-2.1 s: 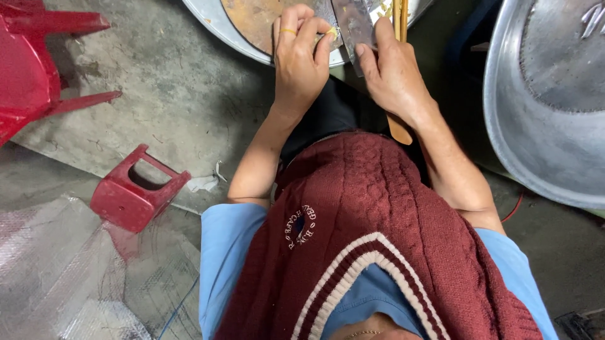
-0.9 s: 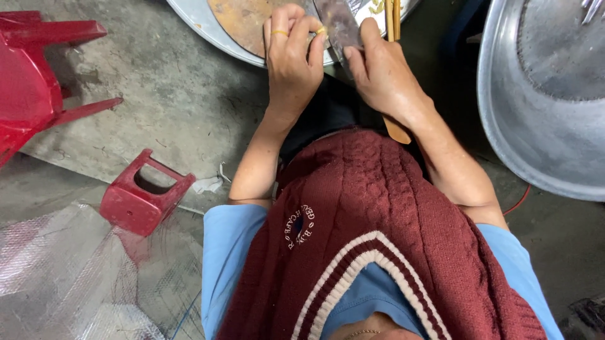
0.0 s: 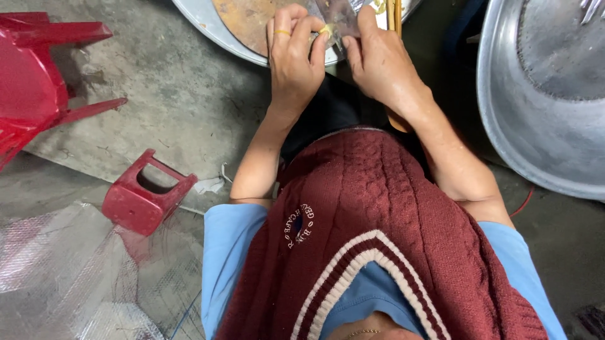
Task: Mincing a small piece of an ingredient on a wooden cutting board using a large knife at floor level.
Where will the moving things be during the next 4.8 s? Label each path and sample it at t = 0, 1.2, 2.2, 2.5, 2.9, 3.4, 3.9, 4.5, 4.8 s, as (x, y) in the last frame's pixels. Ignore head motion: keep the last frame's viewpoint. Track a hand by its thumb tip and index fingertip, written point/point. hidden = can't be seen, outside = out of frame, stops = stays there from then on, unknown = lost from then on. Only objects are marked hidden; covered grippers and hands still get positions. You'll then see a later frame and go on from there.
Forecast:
large knife with wooden handle: (344, 24) (347, 27) (343, 33) (344, 30) (347, 30) (351, 33) (349, 35) (349, 31) (352, 31)
right hand: (350, 40)/(362, 24) (353, 41)/(363, 34) (348, 49)/(358, 42) (350, 46)/(361, 33) (354, 49)/(364, 41) (359, 51)/(369, 41) (356, 53)/(367, 42) (354, 45)/(359, 29) (358, 47)/(366, 40)

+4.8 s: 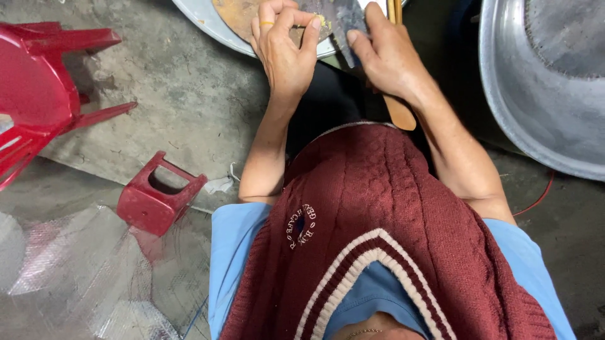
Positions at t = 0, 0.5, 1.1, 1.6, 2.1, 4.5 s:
large knife with wooden handle: (349, 20) (347, 12) (347, 11) (347, 2) (348, 9) (401, 19)
small yellow piece of ginger: (320, 20) (324, 20) (322, 18) (317, 15) hidden (308, 11)
left hand: (320, 24)/(313, 24) (322, 25)/(314, 24) (323, 25)/(315, 27) (312, 10)/(311, 3) outside/(325, 7) outside
right hand: (356, 36)/(363, 29) (352, 25)/(354, 8) (352, 26)/(354, 7) (355, 15)/outside outside (401, 33)/(401, 27)

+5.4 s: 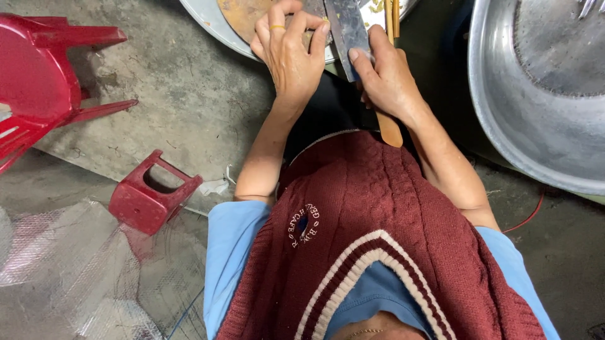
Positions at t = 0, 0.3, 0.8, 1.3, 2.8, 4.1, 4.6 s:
left hand: (328, 26)/(321, 26) (331, 28)/(323, 28) (334, 28)/(328, 28) (337, 28)/(331, 25) stops
right hand: (354, 52)/(367, 54) (360, 45)/(372, 40) (360, 42)/(370, 34) (362, 40)/(371, 30) (360, 44)/(367, 33) stops

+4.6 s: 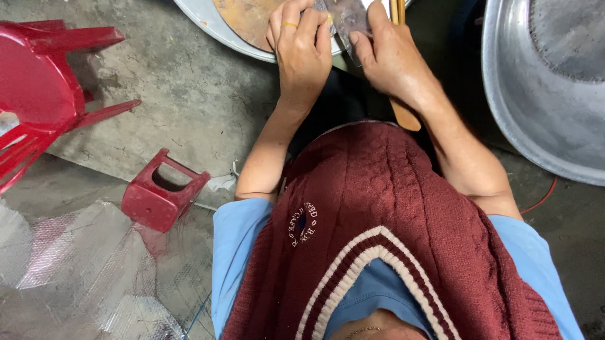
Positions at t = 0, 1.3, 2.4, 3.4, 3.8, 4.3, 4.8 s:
right hand: (358, 37)/(366, 23) (365, 39)/(374, 29) (361, 45)/(374, 37) (370, 36)/(375, 13) (359, 37)/(371, 28) (370, 41)/(377, 30) (369, 38)/(377, 28)

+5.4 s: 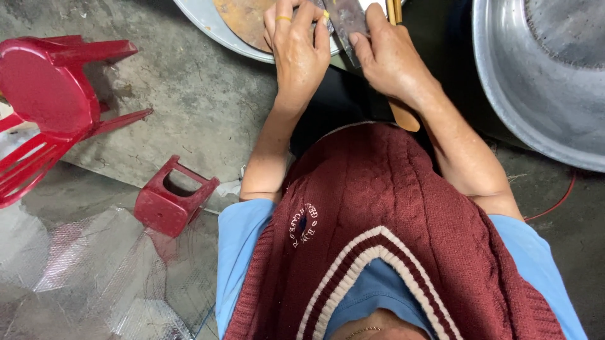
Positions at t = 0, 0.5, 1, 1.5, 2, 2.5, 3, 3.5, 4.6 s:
large knife with wooden handle: (350, 21) (355, 22) (351, 19) (352, 21) (353, 21) (338, 24) (336, 25) (341, 22) (344, 20)
small yellow piece of ginger: (326, 15) (327, 16) (325, 12) (327, 13) (318, 17) (312, 15) (315, 19) (318, 17) (321, 18)
left hand: (325, 23)/(324, 18) (326, 24)/(324, 18) (325, 19)/(323, 7) (324, 23)/(322, 17) (318, 25)/(319, 8) (313, 23)/(306, 21) (316, 24)/(311, 25) (319, 23)/(314, 22) (324, 23)/(318, 28)
right hand: (358, 36)/(365, 28) (368, 39)/(372, 25) (359, 35)/(370, 29) (360, 37)/(372, 32) (362, 40)/(367, 36) (345, 39)/(355, 35) (344, 44)/(357, 34) (350, 39)/(359, 33) (355, 35)/(365, 24)

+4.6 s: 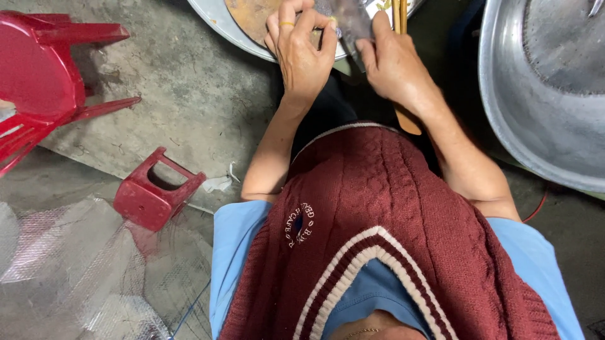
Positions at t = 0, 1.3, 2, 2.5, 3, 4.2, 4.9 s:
large knife with wooden handle: (354, 25) (361, 25) (357, 23) (356, 25) (357, 26) (397, 23) (412, 33)
left hand: (334, 27)/(328, 31) (335, 26)/(329, 27) (334, 30)/(331, 25) (334, 29)/(332, 26) (335, 30)/(332, 25) (341, 21)/outside (353, 21)/(356, 8)
right hand: (364, 42)/(374, 32) (369, 42)/(381, 32) (367, 39)/(374, 24) (365, 42)/(375, 32) (367, 44)/(377, 33) (399, 41)/(404, 32) (426, 38)/(425, 58)

